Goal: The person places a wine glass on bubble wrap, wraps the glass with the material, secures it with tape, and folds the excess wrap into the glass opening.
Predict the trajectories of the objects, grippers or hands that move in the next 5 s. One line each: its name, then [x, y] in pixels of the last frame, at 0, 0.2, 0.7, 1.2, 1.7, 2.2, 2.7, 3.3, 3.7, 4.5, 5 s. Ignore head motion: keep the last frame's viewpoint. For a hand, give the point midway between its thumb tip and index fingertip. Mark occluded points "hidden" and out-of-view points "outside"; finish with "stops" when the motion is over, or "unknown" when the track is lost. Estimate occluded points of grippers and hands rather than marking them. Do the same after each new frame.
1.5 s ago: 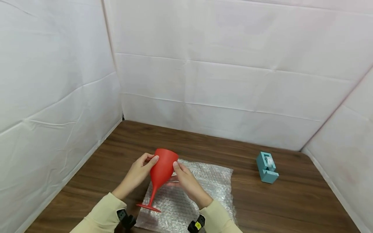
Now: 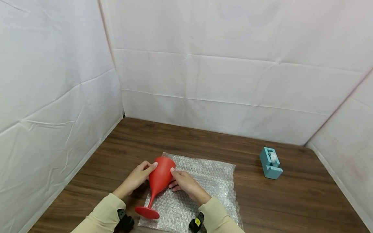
red plastic wine glass: [158, 183] [158, 183] [158, 183] [159, 183] [161, 183] [163, 183] [166, 184] [170, 186] [173, 186] [177, 187] [180, 187]
left hand: [158, 165] [158, 166] [158, 165] [157, 165] [159, 165] [162, 166] [166, 166] [167, 167] [168, 168] [171, 171] [175, 170]
right hand: [171, 172] [171, 172] [171, 172] [175, 164] [178, 164] [180, 167] [181, 169] [184, 170] [188, 171] [192, 172] [192, 172]

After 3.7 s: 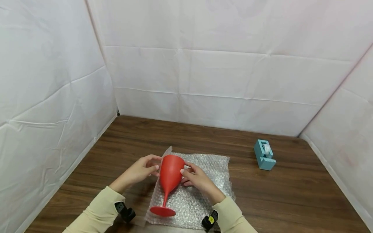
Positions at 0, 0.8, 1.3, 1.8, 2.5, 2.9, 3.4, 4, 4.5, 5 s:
red plastic wine glass: [169, 181] [173, 181] [176, 181] [177, 181] [181, 181] [183, 182] [184, 181] [186, 181] [188, 182] [189, 182]
left hand: [164, 162] [167, 165] [170, 164] [170, 164] [174, 164] [176, 164] [178, 164] [181, 163] [184, 163] [187, 163]
right hand: [183, 165] [188, 167] [188, 166] [189, 166] [192, 168] [194, 168] [195, 170] [198, 169] stops

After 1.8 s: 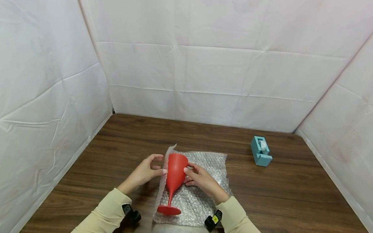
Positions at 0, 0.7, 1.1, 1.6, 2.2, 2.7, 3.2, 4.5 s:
red plastic wine glass: [174, 179] [178, 179] [180, 180] [182, 180] [183, 180] [185, 180] [186, 180] [188, 180]
left hand: [167, 162] [171, 162] [173, 162] [175, 162] [178, 161] [181, 161] [184, 161] [186, 160]
right hand: [186, 164] [189, 166] [191, 166] [192, 167] [195, 167] stops

